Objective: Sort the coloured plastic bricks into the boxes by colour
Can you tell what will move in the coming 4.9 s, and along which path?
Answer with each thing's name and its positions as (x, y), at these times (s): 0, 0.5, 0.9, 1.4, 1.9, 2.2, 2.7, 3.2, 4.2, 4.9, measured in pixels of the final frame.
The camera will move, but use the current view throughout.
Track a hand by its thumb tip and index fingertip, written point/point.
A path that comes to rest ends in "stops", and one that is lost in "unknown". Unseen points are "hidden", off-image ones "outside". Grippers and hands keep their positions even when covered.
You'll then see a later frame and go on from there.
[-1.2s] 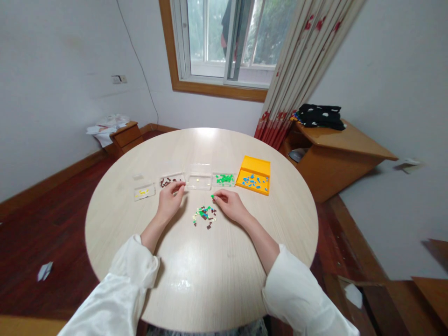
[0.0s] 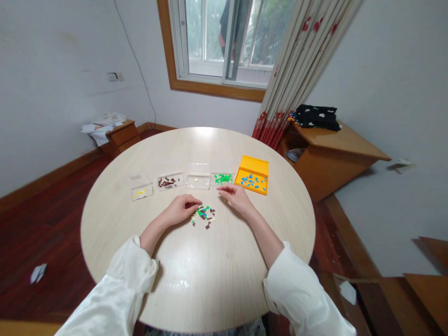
small green brick: hidden (208, 207) (210, 203) (210, 203) (215, 191) (216, 191) (216, 192) (215, 193) (221, 188) (225, 181)
small cream brick: hidden hidden hidden hidden (197, 197) (197, 195) (196, 196) (194, 194) (189, 192) (192, 191)
left hand: (199, 206)/(203, 205) (194, 206)/(205, 209) (195, 203)/(202, 203) (197, 204)/(201, 205) (196, 198)/(198, 198) (196, 198)/(197, 193) (197, 199)/(196, 193) (194, 197)/(194, 192) (191, 188)/(189, 195) (194, 193)/(192, 191)
right hand: (219, 192)/(216, 190) (213, 206)/(206, 209) (215, 204)/(208, 204) (213, 204)/(209, 206) (215, 192)/(214, 191) (216, 192)/(215, 189) (213, 195)/(216, 190) (213, 195)/(216, 191) (217, 191)/(220, 194) (223, 184)/(222, 180)

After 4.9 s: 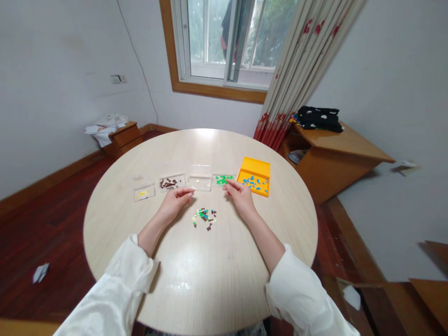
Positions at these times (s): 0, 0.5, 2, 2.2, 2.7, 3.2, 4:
left hand: (195, 195)/(194, 192) (195, 195)/(192, 192) (193, 208)/(197, 208) (195, 216)/(199, 212) (194, 228)/(198, 215) (193, 228)/(196, 226) (202, 220)/(205, 216)
right hand: (224, 186)/(223, 182) (228, 186)/(227, 177) (225, 199)/(217, 195) (219, 212)/(211, 210) (215, 218)/(209, 213) (219, 215)/(214, 217) (204, 219)/(209, 219)

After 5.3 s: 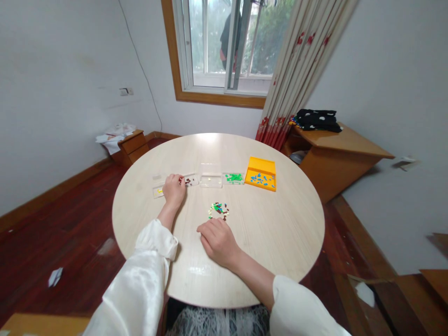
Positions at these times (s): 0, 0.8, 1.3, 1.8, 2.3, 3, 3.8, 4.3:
right hand: (203, 233)/(196, 233) (209, 212)/(204, 210) (209, 210)/(209, 200) (209, 210)/(209, 206) (210, 214)/(209, 210) (210, 215)/(209, 212) (205, 205)/(205, 203) (207, 211)/(205, 208)

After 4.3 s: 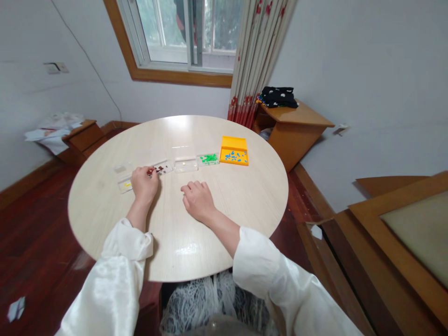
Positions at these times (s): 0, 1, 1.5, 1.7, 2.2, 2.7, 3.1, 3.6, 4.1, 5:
small blue brick: hidden hidden hidden (203, 179) (202, 176) (234, 154) (234, 155) hidden hidden hidden
left hand: (154, 171)/(156, 171) (169, 172)/(169, 172) (205, 181)/(204, 180) (202, 181)/(202, 181) (201, 180)/(202, 182) (194, 178)/(194, 184) (203, 187)/(205, 190) (204, 195)/(206, 193) (209, 199)/(207, 200) (213, 202)/(212, 204)
right hand: (185, 196)/(183, 193) (202, 184)/(198, 186) (203, 175)/(203, 172) (202, 176)/(203, 171) (200, 179)/(200, 175) (237, 155)/(233, 155) (236, 157)/(231, 156) (234, 157)/(229, 155) stops

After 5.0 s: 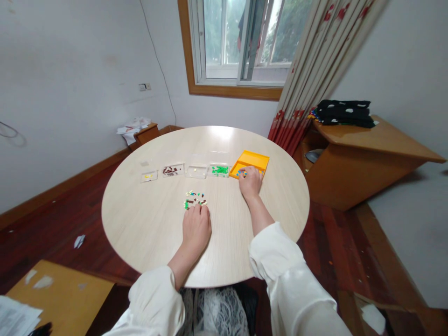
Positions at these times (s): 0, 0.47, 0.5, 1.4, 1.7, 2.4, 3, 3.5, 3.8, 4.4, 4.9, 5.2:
small blue brick: hidden hidden hidden (193, 193) (193, 193) (193, 193) (193, 193) (194, 192) (198, 186) (245, 167) hidden hidden
small cream brick: hidden hidden hidden hidden hidden hidden hidden hidden hidden (192, 189) (191, 181) (191, 176)
left hand: (205, 213)/(206, 215) (208, 216)/(208, 217) (207, 215)/(208, 216) (166, 163)/(169, 163) (167, 163)/(168, 163) (175, 167)/(178, 167) (190, 181)/(192, 185) (190, 183)/(192, 188) (191, 184)/(193, 188) (193, 190)/(193, 194) (191, 183)/(194, 185) (189, 178)/(193, 180)
right hand: (244, 173)/(240, 171) (244, 173)/(240, 172) (244, 173)/(240, 172) (220, 180)/(215, 181) (218, 182)/(213, 183) (205, 188)/(200, 188) (194, 199)/(189, 196) (194, 198)/(190, 195) (200, 189)/(195, 190) (245, 167)/(244, 165) (204, 185)/(197, 182) (202, 190)/(194, 189)

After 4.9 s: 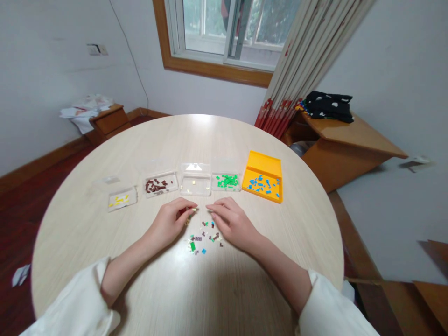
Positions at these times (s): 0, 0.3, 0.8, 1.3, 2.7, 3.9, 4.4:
small cream brick: (195, 209) (194, 201) (188, 189) hidden (193, 189) stops
small brown brick: (204, 223) (204, 223) (209, 215) (213, 206) (210, 214) hidden hidden
left hand: (193, 209)/(197, 210) (189, 202)/(195, 202) (187, 190)/(190, 190) (201, 200)/(202, 199) (209, 218)/(210, 221) (188, 216)/(192, 218) (182, 217)/(192, 220)
right hand: (215, 214)/(204, 209) (212, 221)/(200, 219) (213, 226)/(200, 228) (217, 207)/(211, 208) (210, 214)/(209, 209) (220, 209)/(215, 212) (225, 201)/(221, 203)

